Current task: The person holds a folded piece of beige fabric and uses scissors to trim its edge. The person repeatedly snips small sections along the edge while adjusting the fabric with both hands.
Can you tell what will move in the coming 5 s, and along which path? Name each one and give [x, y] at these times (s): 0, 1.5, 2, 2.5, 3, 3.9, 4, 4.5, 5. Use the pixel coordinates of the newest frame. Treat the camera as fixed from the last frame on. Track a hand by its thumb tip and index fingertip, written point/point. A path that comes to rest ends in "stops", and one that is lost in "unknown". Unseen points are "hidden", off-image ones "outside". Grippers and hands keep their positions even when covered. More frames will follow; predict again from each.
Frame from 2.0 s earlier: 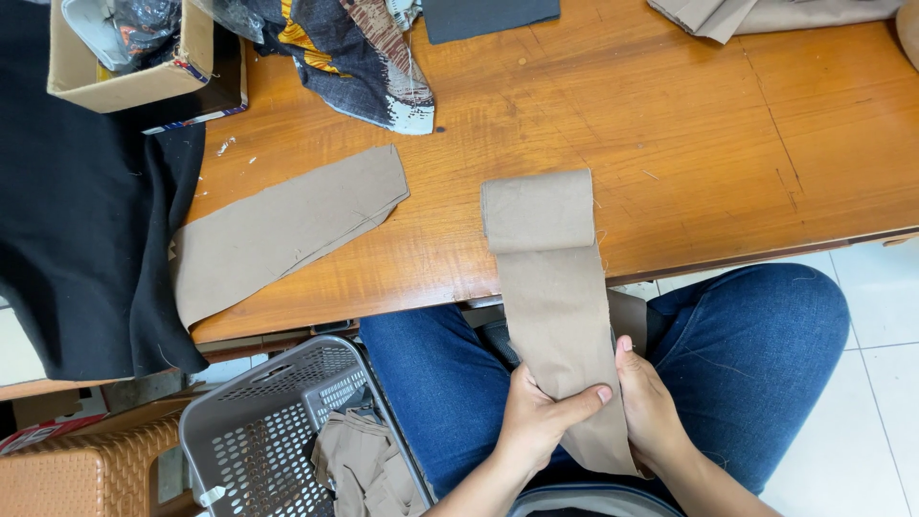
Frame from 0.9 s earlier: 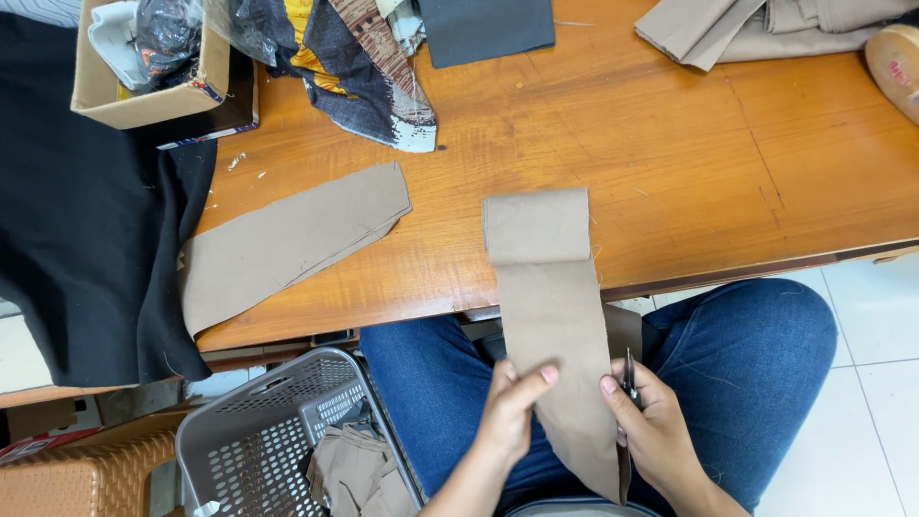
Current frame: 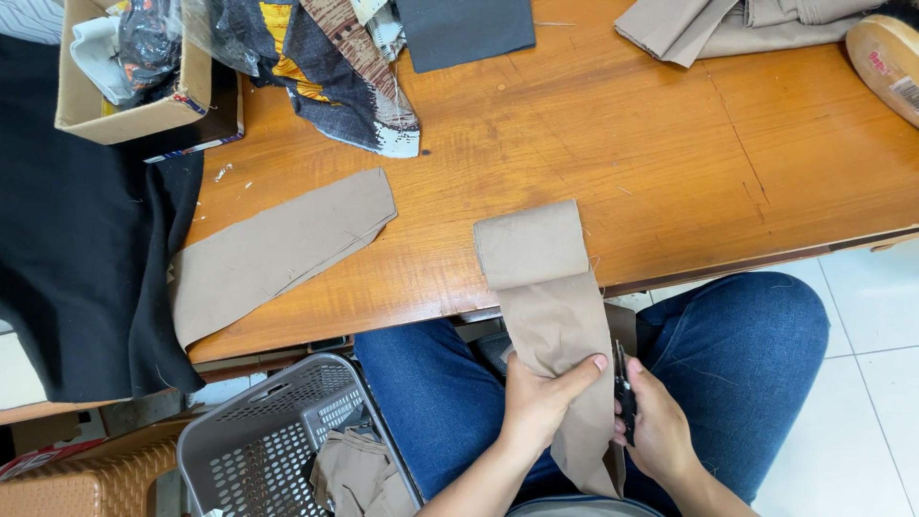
right hand: [631, 362]/[611, 394] [626, 360]/[581, 379] [626, 360]/[589, 385] [624, 360]/[588, 391] [630, 363]/[592, 379] [627, 359]/[583, 380] [626, 360]/[584, 382] [627, 357]/[579, 364] [625, 354]/[575, 364]

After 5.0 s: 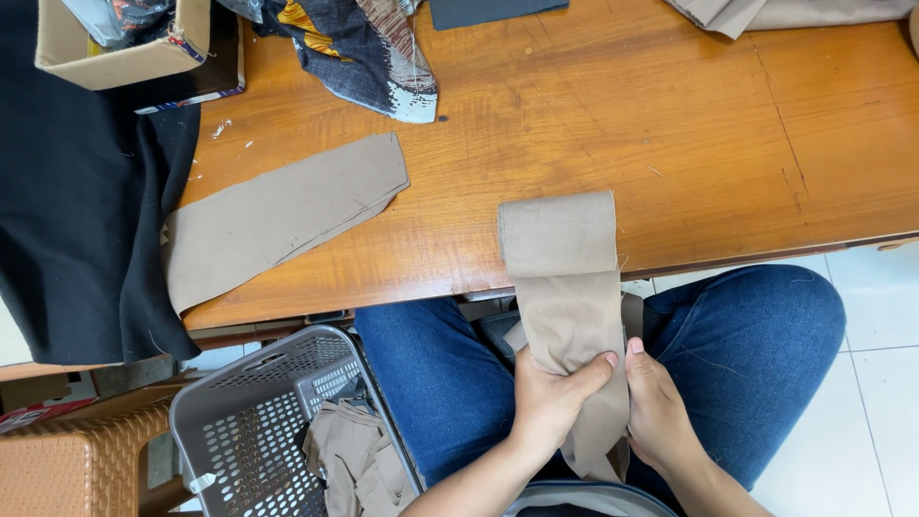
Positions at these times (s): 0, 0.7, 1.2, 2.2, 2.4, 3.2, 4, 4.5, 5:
folded beige fabric strip: [570, 323] [571, 323] [571, 325] [584, 359] [579, 357] [576, 358] [580, 336] stops
left hand: [613, 355]/[598, 335] [612, 354]/[600, 336] [611, 353]/[600, 335] [622, 380]/[613, 359] [619, 376]/[608, 351] [610, 373]/[609, 355] [624, 364]/[612, 350] [628, 367]/[611, 345] [631, 369]/[614, 345]
right hand: [634, 341]/[581, 348] [637, 343]/[585, 344] [634, 340]/[582, 346] [643, 363]/[590, 357] [640, 358]/[608, 393] [648, 362]/[624, 414] [642, 352]/[615, 393] [650, 360]/[597, 364] [651, 366]/[601, 363]

